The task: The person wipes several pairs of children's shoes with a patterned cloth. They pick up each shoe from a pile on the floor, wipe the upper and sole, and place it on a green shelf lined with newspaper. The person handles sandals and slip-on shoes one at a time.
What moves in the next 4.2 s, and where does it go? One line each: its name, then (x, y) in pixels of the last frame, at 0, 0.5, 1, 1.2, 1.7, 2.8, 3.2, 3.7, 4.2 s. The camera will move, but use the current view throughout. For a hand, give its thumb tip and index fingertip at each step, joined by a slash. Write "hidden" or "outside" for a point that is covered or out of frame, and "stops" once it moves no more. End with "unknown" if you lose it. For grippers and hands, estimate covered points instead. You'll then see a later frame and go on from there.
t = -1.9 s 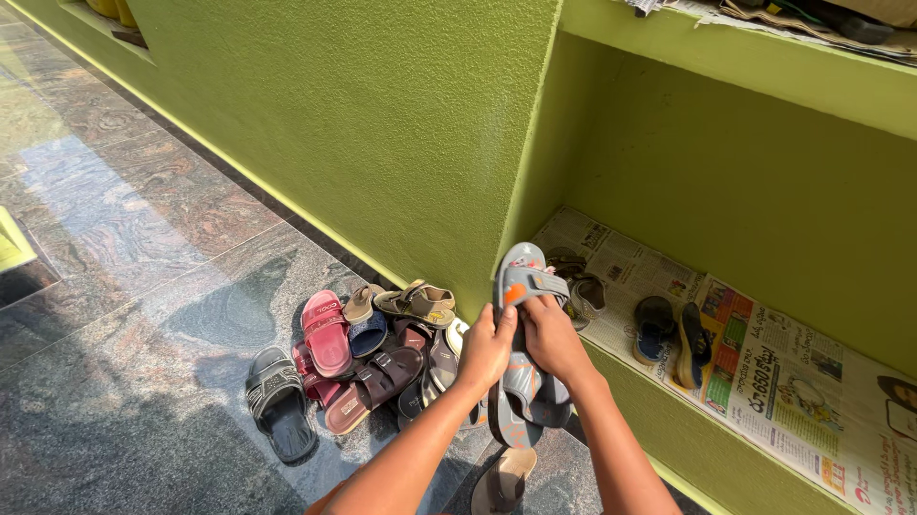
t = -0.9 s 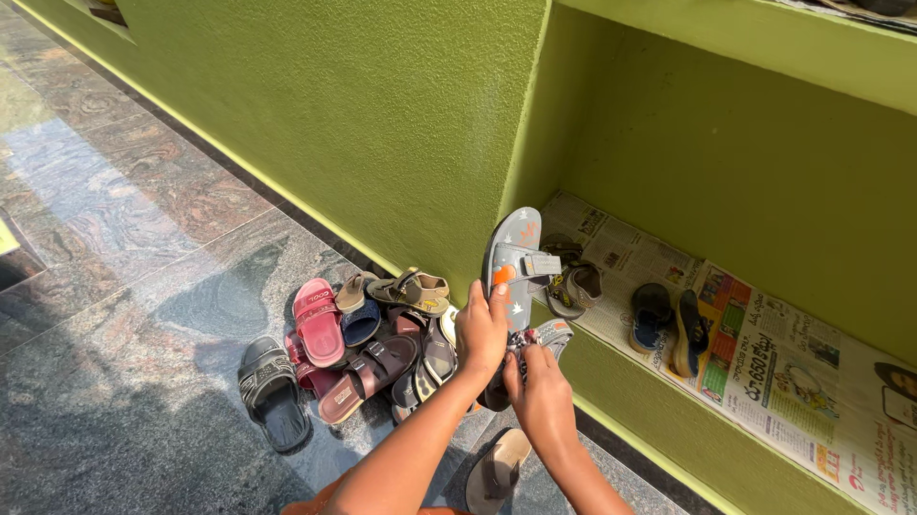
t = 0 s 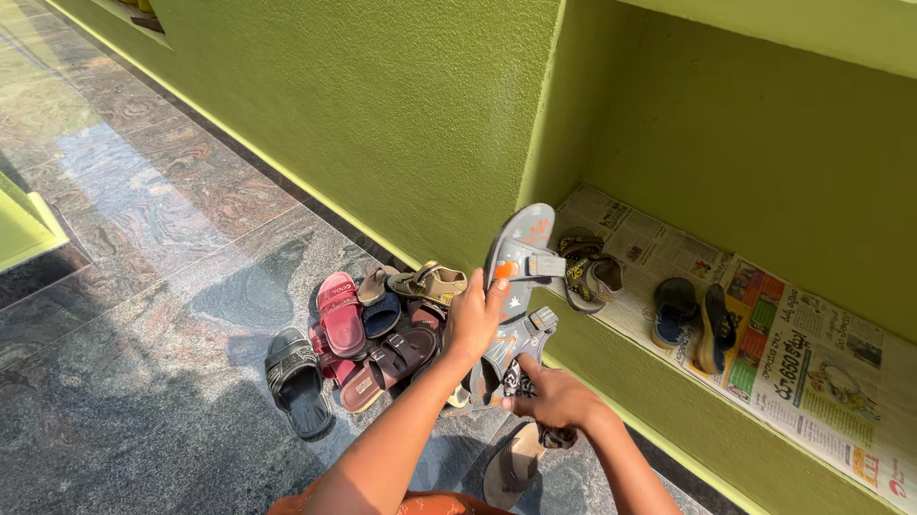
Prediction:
grey sandal with orange accents: (513, 308) (508, 314) (527, 306) (490, 296) (496, 297) (516, 318) (523, 272) (474, 274) (488, 293)
patterned cloth: (524, 383) (555, 318) (580, 313) (592, 296) (553, 317) (523, 332) (536, 315) (532, 322) (560, 311)
left hand: (505, 280)/(492, 282) (470, 278)/(457, 292) (532, 323)/(533, 282) (522, 311)/(520, 294) (547, 319)/(541, 307) (491, 281)/(502, 284) (513, 287)/(516, 261) (437, 261)/(449, 246) (444, 281)/(467, 282)
right hand: (507, 405)/(522, 370) (538, 337)/(540, 312) (571, 320)/(576, 304) (591, 306)/(598, 303) (550, 322)/(568, 322) (521, 361)/(515, 338) (510, 324)/(517, 323) (509, 349)/(519, 326) (535, 342)/(544, 330)

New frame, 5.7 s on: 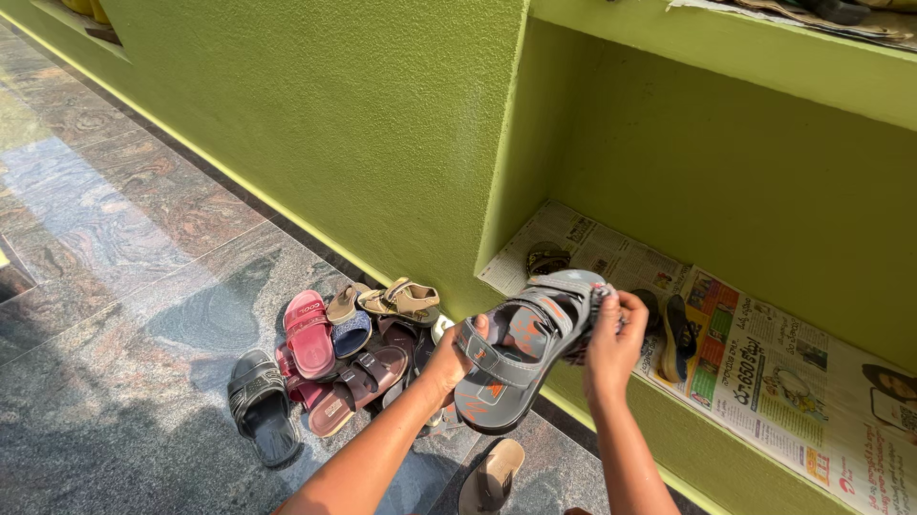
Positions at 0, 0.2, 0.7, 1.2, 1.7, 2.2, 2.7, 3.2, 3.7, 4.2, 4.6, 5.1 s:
grey sandal with orange accents: (527, 348) (496, 319) (524, 354) (457, 295) (525, 379) (524, 332) (523, 306) (547, 366) (534, 337) (476, 289) (560, 337) (487, 316)
patterned cloth: (596, 308) (528, 329) (601, 318) (476, 381) (642, 316) (571, 351) (581, 351) (607, 406) (630, 337) (471, 343) (652, 293) (486, 353)
left hand: (485, 313)/(493, 339) (451, 296)/(468, 317) (490, 325)/(501, 335) (429, 286)/(441, 288) (488, 342)/(489, 359) (500, 313)/(510, 317) (529, 340)/(494, 281) (481, 396)/(493, 312) (502, 390)/(485, 336) (476, 308)/(475, 318) (520, 359)/(523, 369) (474, 301)/(496, 322)
right hand: (610, 299)/(610, 300) (526, 329)/(524, 327) (612, 306)/(609, 307) (484, 365)/(481, 362) (659, 309)/(650, 313) (552, 347)/(571, 346) (566, 340)/(587, 320) (623, 357)/(611, 324) (658, 308)/(649, 313) (460, 375)/(469, 355) (638, 297)/(650, 285) (491, 371)/(493, 356)

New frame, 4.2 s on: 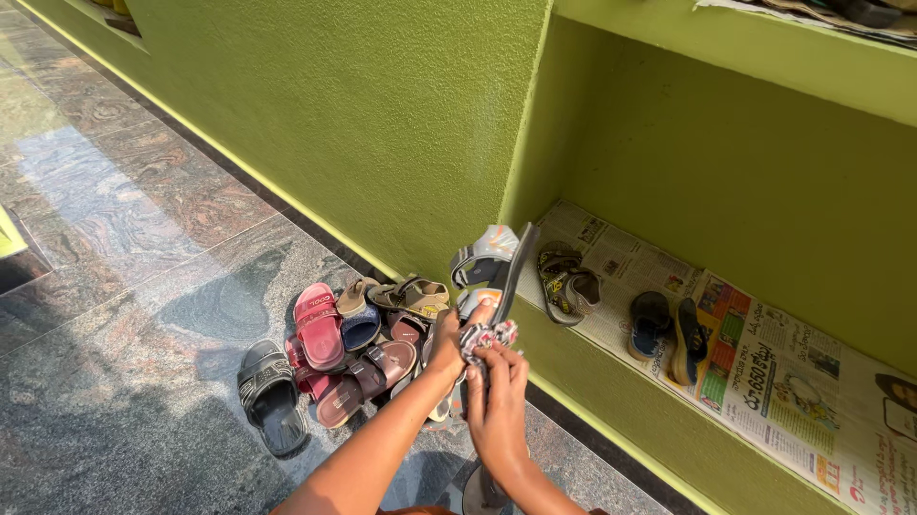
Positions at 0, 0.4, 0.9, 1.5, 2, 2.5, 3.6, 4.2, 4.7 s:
grey sandal with orange accents: (490, 286) (575, 336) (501, 313) (503, 316) (534, 333) (482, 308) (490, 298) (524, 307) (552, 330)
patterned cloth: (486, 339) (669, 295) (499, 349) (493, 342) (579, 292) (528, 316) (497, 372) (546, 300) (621, 324)
left hand: (490, 305)/(488, 315) (535, 357)/(537, 368) (488, 298)/(509, 320) (483, 302)/(505, 319) (527, 337)/(530, 358) (468, 286)/(495, 307) (472, 289)/(503, 296) (514, 314)/(527, 320) (508, 351)/(523, 342)
right hand: (474, 371)/(483, 351) (654, 298)/(667, 287) (504, 368)/(506, 354) (492, 355)/(499, 356) (582, 295)/(584, 301) (547, 294)/(546, 287) (495, 391)/(506, 371) (545, 321)/(554, 309) (647, 317)/(618, 310)

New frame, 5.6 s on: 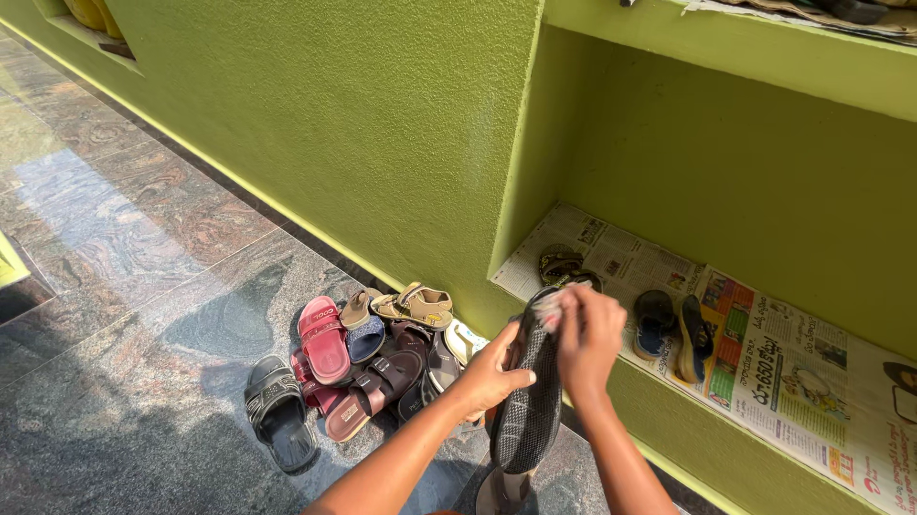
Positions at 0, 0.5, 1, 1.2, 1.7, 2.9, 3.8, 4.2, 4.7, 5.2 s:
grey sandal with orange accents: (529, 383) (529, 386) (546, 340) (545, 324) (551, 333) (529, 323) (501, 347) (480, 324) (593, 319) (621, 282)
patterned cloth: (556, 306) (570, 303) (599, 325) (539, 350) (609, 329) (527, 345) (575, 315) (563, 348) (619, 396) (611, 325)
left hand: (532, 378)/(530, 326) (533, 377)/(533, 327) (531, 371)/(534, 334) (534, 357)/(536, 338) (533, 364)/(547, 330) (513, 320)/(511, 299) (481, 297)/(485, 287) (449, 287)/(455, 275) (563, 350)/(596, 311) (585, 316)/(593, 306)
right hand: (567, 300)/(572, 292) (584, 299)/(587, 294) (584, 319)/(594, 314) (524, 352)/(533, 338) (629, 311)/(628, 318) (532, 343)/(546, 334) (576, 307)/(585, 296) (557, 341)/(560, 328) (641, 346)/(630, 334) (626, 295)/(658, 284)

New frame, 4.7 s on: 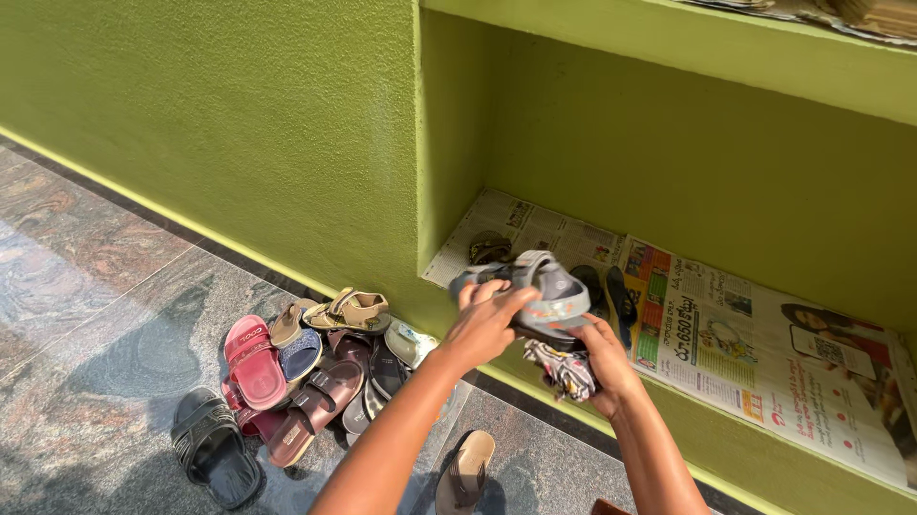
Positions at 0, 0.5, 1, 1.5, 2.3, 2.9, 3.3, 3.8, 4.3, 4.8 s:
grey sandal with orange accents: (530, 298) (550, 263) stops
patterned cloth: (562, 369) (552, 299) (394, 329) (438, 313) (411, 304) (456, 307) (458, 314) (455, 300) (475, 303) (422, 320)
maroon sandal with buckled straps: (315, 411) (315, 411) (311, 364) (305, 333) (297, 351) (301, 381) (282, 368) (311, 400) (290, 393) (340, 382)
left hand: (505, 331)/(532, 288) (526, 294)/(533, 282) (388, 368)/(386, 345) (383, 329)/(372, 317) (411, 327)/(416, 319) (406, 347)/(415, 341) (405, 346)/(411, 340) (406, 336)/(373, 283) (406, 342)/(399, 287) (409, 346)/(405, 277)
right hand: (577, 318)/(568, 307) (561, 269)/(590, 255) (399, 293)/(406, 307) (446, 300)/(448, 297) (426, 327)/(420, 303) (453, 300)/(452, 291) (461, 307)/(459, 298) (460, 305)/(476, 274) (474, 309)/(479, 290) (434, 335)/(428, 302)

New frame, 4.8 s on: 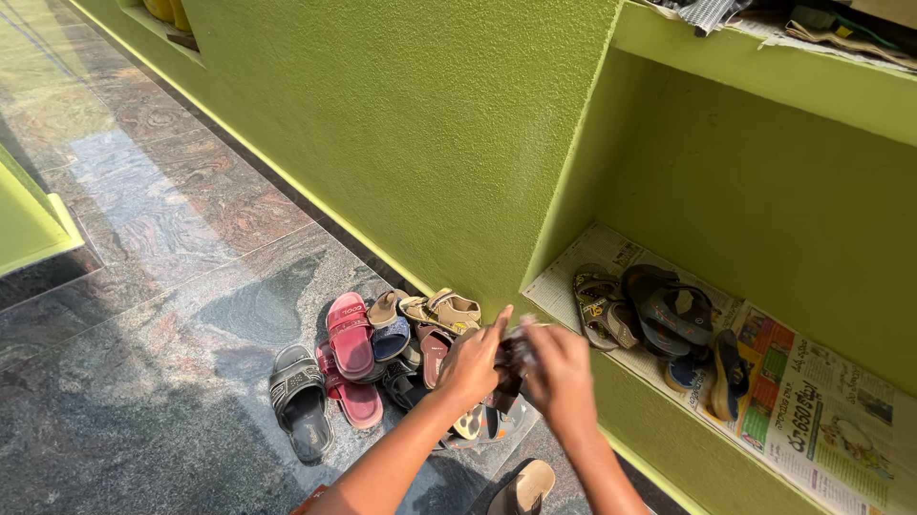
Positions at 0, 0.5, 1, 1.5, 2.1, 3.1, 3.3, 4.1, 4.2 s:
patterned cloth: (521, 343) (514, 337) (540, 335) (525, 332) (525, 344) (472, 405) (505, 364) (473, 368) (482, 349)
maroon sandal with buckled straps: (502, 375) (509, 373) (493, 381) (484, 375) (493, 392) (503, 332) (484, 340) (499, 337) (503, 341)
left hand: (498, 367)/(509, 300) (501, 368)/(504, 298) (509, 360)/(511, 308) (493, 357)/(491, 305) (484, 335)/(476, 349) (455, 304)/(469, 316) (447, 306)/(456, 332) (457, 307)/(462, 338) (466, 310)/(476, 334)
right hand: (530, 361)/(532, 327) (529, 357)/(518, 328) (546, 358)/(543, 329) (540, 360)/(527, 334) (533, 367)/(536, 338) (475, 425)/(465, 401) (516, 383)/(514, 354) (476, 399)/(472, 370) (484, 390)/(482, 356)

